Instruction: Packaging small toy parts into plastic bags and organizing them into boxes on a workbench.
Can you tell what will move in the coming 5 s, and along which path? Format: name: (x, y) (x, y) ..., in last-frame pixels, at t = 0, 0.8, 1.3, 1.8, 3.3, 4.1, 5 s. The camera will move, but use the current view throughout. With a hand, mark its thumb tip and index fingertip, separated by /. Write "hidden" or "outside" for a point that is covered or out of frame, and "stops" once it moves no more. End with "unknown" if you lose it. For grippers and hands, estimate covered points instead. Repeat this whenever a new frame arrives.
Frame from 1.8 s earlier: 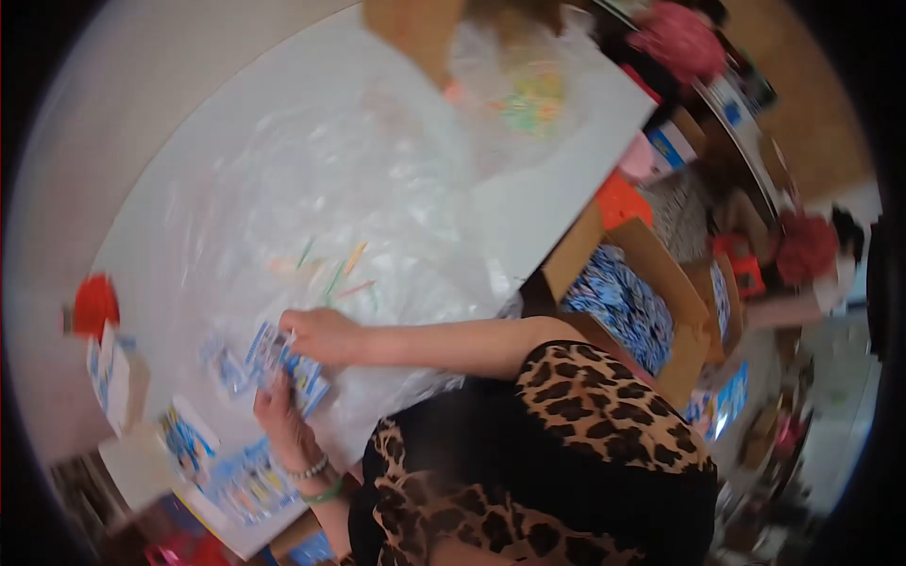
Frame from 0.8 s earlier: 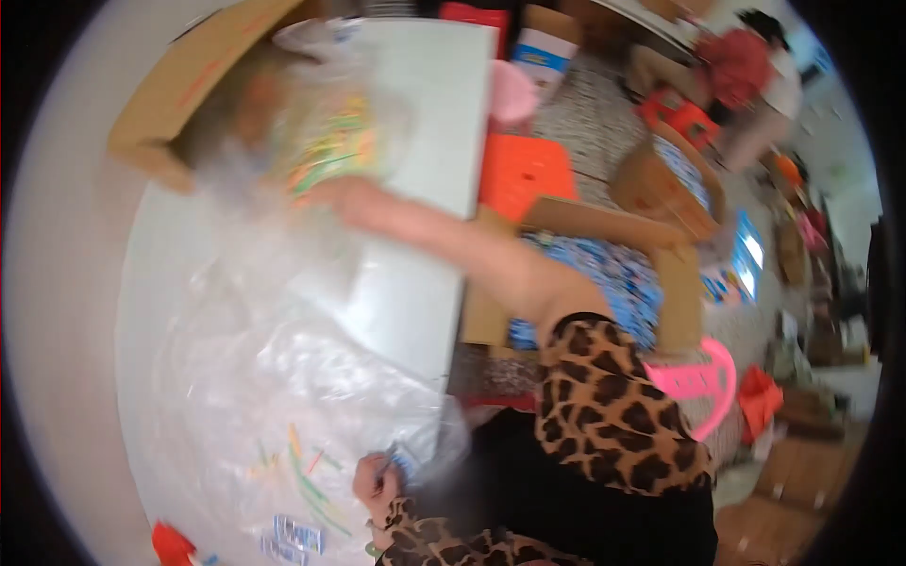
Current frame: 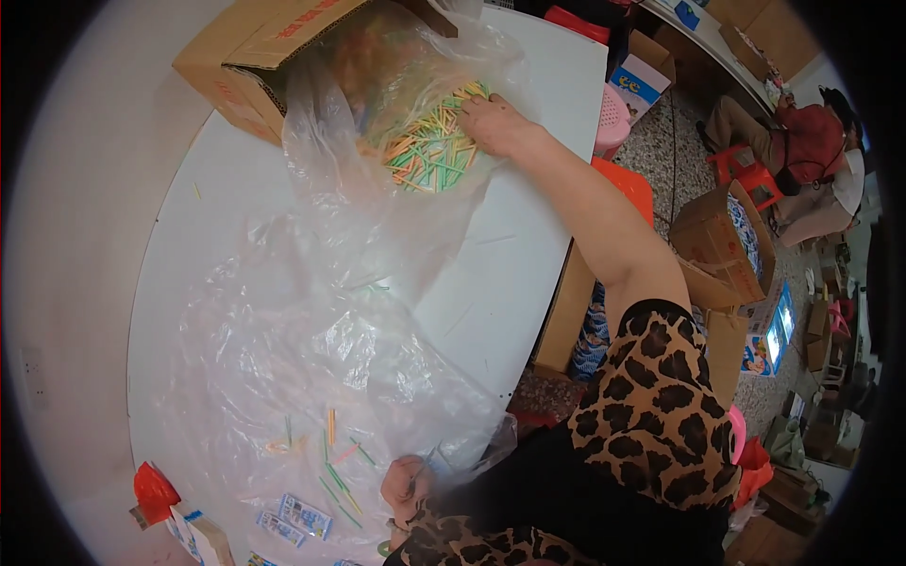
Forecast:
blue and clear plastic pouch: (436, 464) (446, 459) (453, 478) (375, 516) (343, 525) (356, 493) (390, 499)
bunch of colorful plastic sticks: (460, 113) (455, 110) (347, 409) (339, 431) (337, 443) (330, 415) hidden
left hand: (425, 470)/(422, 471) (431, 460)/(428, 459) (442, 483)/(434, 479) (381, 517)/(367, 505) (349, 524)/(340, 521) (354, 502)/(348, 489) (387, 497)/(385, 497)
right hand: (479, 132)/(466, 124) (468, 104)/(463, 90) (361, 414)/(352, 403) (352, 423)/(330, 413) (363, 462)/(351, 459) (335, 418)/(340, 405) (402, 399)/(395, 394)

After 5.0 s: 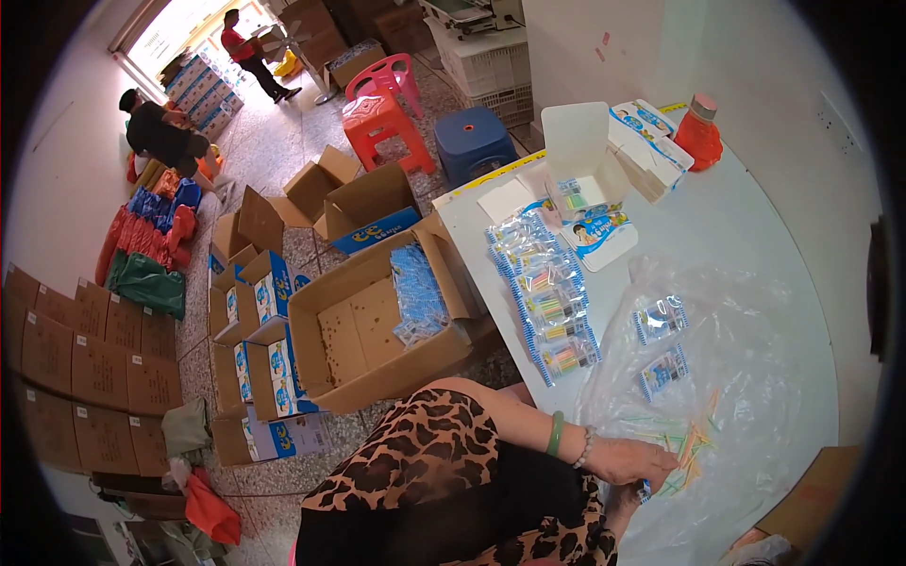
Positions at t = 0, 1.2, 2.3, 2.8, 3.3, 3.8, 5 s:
blue and clear plastic pouch: (641, 491) (649, 413) (658, 443) (652, 444) (646, 452) (652, 445) (620, 425)
bunch of colorful plastic sticks: hidden (699, 457) (694, 442) (690, 447) (685, 445) (682, 439) hidden
left hand: (645, 492)/(645, 488) (640, 420)/(632, 419) (650, 451)/(641, 443) (646, 452)/(641, 449) (637, 458)/(641, 453) (644, 450)/(646, 448) (617, 420)/(619, 416)
right hand: (627, 467)/(634, 465) (709, 452)/(703, 449) (708, 440)/(704, 439) (710, 445)/(702, 444) (705, 436)/(698, 436) (695, 433)/(686, 435) (609, 433)/(611, 424)

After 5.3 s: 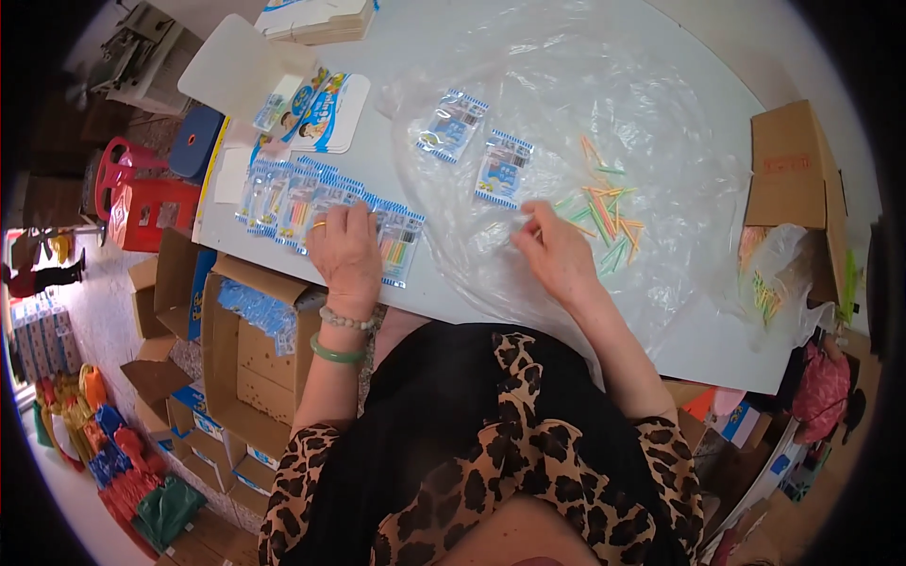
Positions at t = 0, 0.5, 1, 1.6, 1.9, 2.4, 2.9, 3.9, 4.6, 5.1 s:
blue and clear plastic pouch: (503, 168) (520, 163) (528, 264) (552, 310) (550, 313) (552, 311) (553, 311) (551, 312) (588, 288) (584, 283)
bunch of colorful plastic sticks: (606, 215) (606, 215) (606, 215) (601, 201) (606, 182) (603, 178) (631, 166) (675, 231) (590, 249) hidden
left hand: (370, 222)/(365, 208) (382, 224)/(372, 202) (520, 259)/(521, 262) (537, 316)/(538, 306) (534, 320)/(536, 307) (537, 318)/(533, 307) (543, 322)/(540, 310) (539, 320)/(530, 308) (563, 286)/(570, 276) (551, 275)/(556, 272)
right hand: (515, 236)/(525, 210) (530, 177)/(542, 154) (524, 266)/(536, 248) (595, 221)/(608, 200) (598, 202)/(601, 200) (616, 190)/(615, 164) (625, 172)/(630, 168) (656, 225)/(650, 228) (564, 246)/(569, 232) (567, 245)/(569, 233)

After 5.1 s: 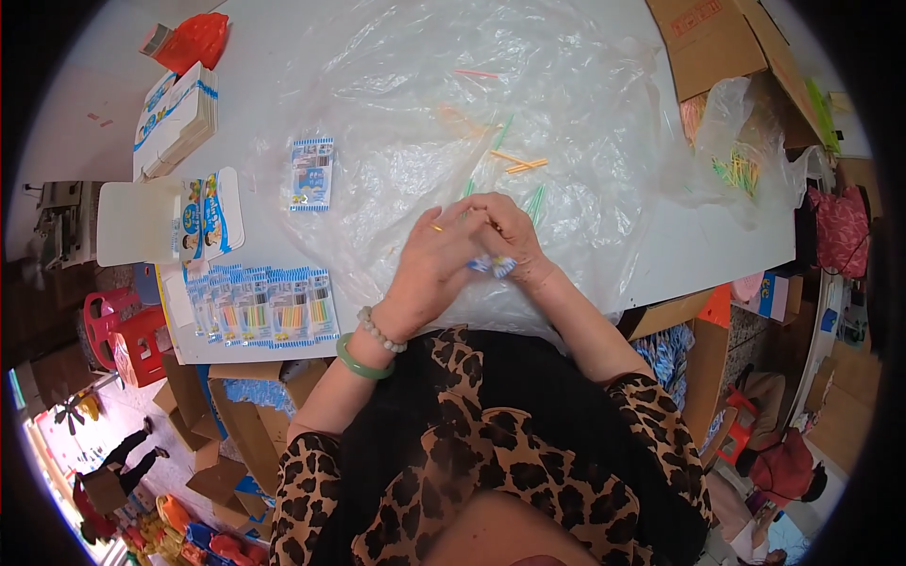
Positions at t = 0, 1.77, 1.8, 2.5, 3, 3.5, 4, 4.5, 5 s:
blue and clear plastic pouch: (491, 265) (443, 250) (442, 247) (436, 251) (441, 244) (445, 250) (436, 242) (415, 239) (376, 277)
bunch of colorful plastic sticks: hidden (462, 188) (458, 191) (462, 192) (445, 203) (438, 210) (438, 222) hidden hidden
left hand: (466, 265)/(467, 261) (428, 248)/(420, 246) (428, 246)/(420, 245) (424, 243)/(415, 251) (443, 246)/(423, 260) (444, 241)/(448, 238) (425, 232)/(443, 216) (412, 256)/(416, 227) (359, 283)/(356, 276)
right hand: (473, 225)/(470, 212) (455, 170)/(462, 170) (453, 172)/(460, 173) (453, 174)/(459, 177) (441, 187)/(444, 181) (423, 210)/(422, 209) (470, 204)/(462, 158) (445, 243)/(432, 228) (414, 282)/(404, 272)

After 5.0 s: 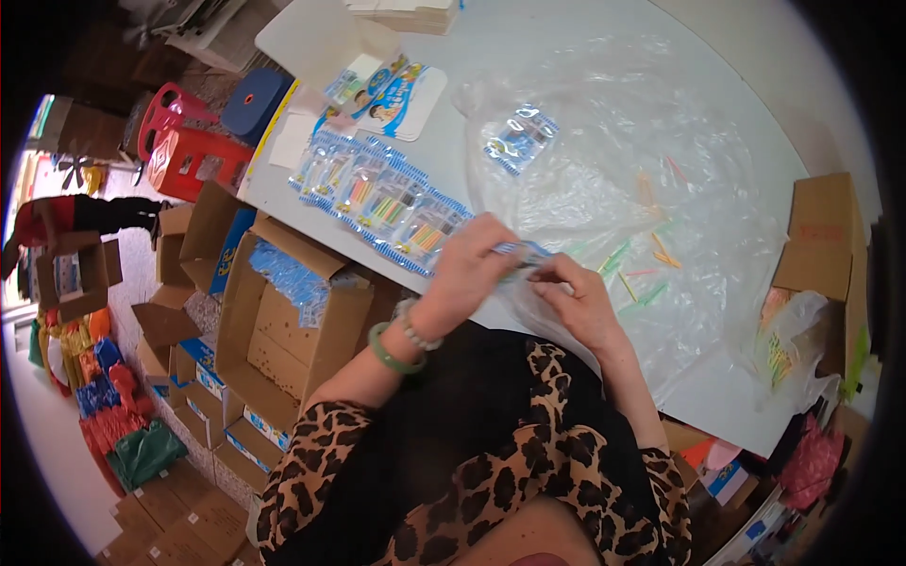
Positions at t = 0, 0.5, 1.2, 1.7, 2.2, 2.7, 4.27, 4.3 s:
blue and clear plastic pouch: (521, 259) (432, 227) (434, 235) stops
blue and clear plastic pouch: (521, 139) (526, 145) (556, 259) (579, 354) (586, 369) stops
bunch of green and yellow plastic sticks: hidden hidden hidden (638, 275) (652, 257) (641, 274) stops
left hand: (513, 254)/(516, 247) (451, 225)/(443, 196) (563, 248)/(568, 232) (569, 355)/(575, 347) (568, 367)/(569, 358) stops
right hand: (547, 284)/(542, 271) (538, 138)/(562, 114) (577, 231)/(576, 233) (668, 305)/(667, 294) (652, 291)/(654, 284) (637, 285)/(644, 270) (673, 228)/(675, 220) (673, 235)/(675, 225)

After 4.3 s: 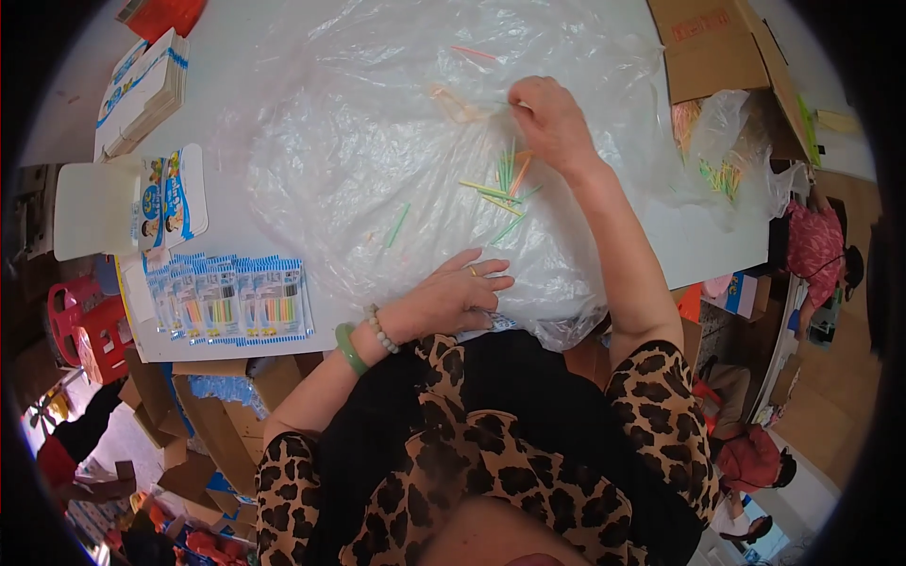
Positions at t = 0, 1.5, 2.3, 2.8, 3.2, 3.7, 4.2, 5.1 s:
bunch of green and yellow plastic sticks: (507, 183) (506, 160) (464, 193) (466, 184) (473, 158) (456, 206) (508, 170) (527, 137)
right hand: (515, 121)/(511, 110) (531, 163)/(522, 152) (485, 202)/(467, 169) (488, 190)/(479, 170) (495, 158)/(490, 151) (489, 194)/(469, 183) (512, 181)/(526, 178) (534, 144)/(540, 145)

